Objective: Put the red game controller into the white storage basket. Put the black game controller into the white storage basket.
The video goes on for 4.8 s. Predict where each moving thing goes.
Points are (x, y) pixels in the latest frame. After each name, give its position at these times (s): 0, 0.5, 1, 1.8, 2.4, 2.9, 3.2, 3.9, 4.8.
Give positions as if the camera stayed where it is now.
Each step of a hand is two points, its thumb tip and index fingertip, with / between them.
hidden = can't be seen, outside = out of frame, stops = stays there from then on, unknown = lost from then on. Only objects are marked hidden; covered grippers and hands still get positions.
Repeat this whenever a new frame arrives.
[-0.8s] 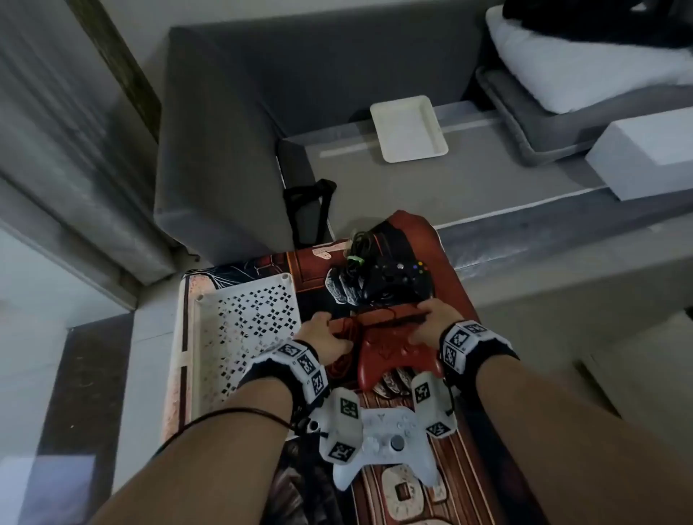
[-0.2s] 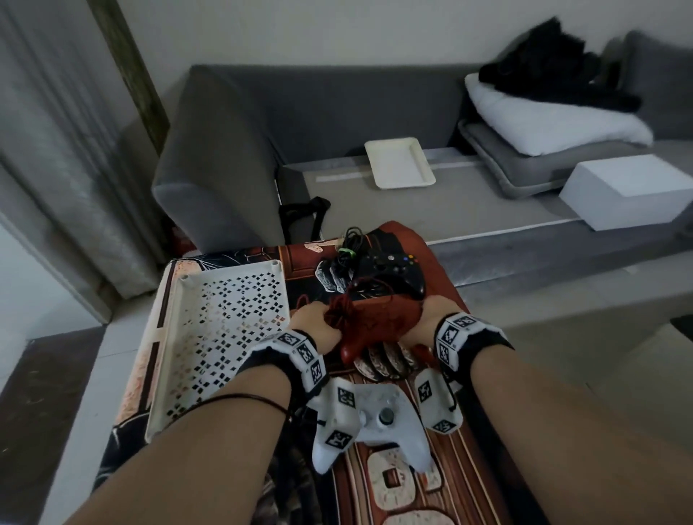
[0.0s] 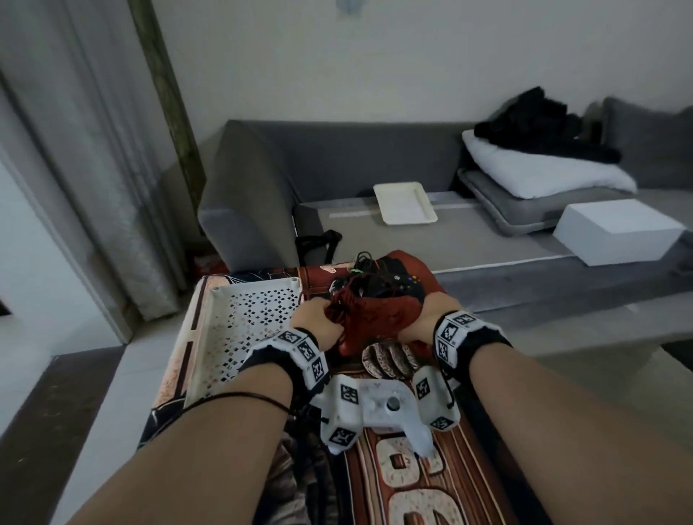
red game controller: (379, 316) (282, 290) (269, 293) (270, 282) (266, 290) stops
black game controller: (390, 284) (390, 284) (390, 284) (386, 270) (391, 285) (392, 288) (391, 291) (296, 299) (262, 322)
left hand: (339, 323)/(331, 309) (238, 301)/(237, 287) (230, 300)/(214, 283) (294, 272)/(270, 256) (364, 278)/(349, 269) (359, 284)/(347, 277) (350, 288)/(348, 282) (239, 309)/(230, 297) (227, 354)/(206, 333)
right hand: (395, 333)/(414, 332) (284, 298)/(295, 297) (268, 302)/(287, 294) (353, 286)/(364, 293) (410, 294)/(418, 295) (404, 300)/(417, 299) (403, 304)/(416, 302) (301, 318)/(338, 293) (274, 341)/(292, 336)

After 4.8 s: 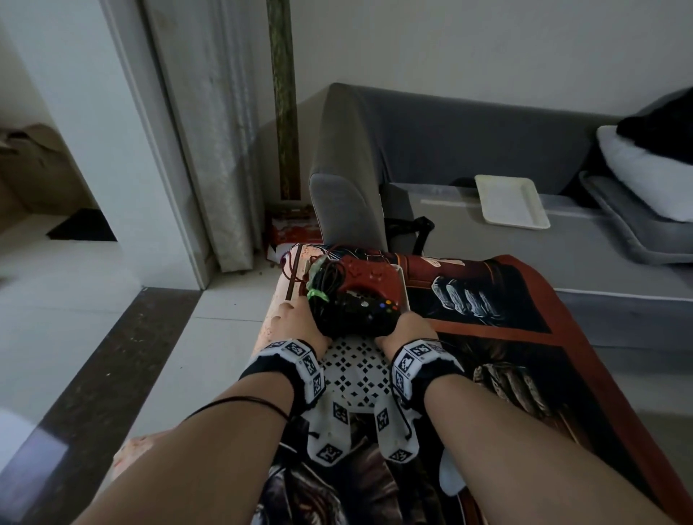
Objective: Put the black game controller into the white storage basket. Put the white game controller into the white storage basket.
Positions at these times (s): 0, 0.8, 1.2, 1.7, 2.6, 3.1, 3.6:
white game controller: (453, 472) (453, 472) (474, 418) (472, 409) (362, 346) stops
left hand: (327, 338)/(306, 310) (382, 344)/(342, 314) (477, 427)/(440, 435) (458, 463)/(442, 468) (333, 391)/(316, 386) (330, 391)/(315, 376) (332, 387)/(318, 379)
right hand: (379, 336)/(396, 334) (434, 354)/(459, 365) (513, 447)/(548, 457) (534, 489)/(551, 480) (387, 393)/(411, 392) (380, 389)/(402, 383) (379, 393)/(404, 386)

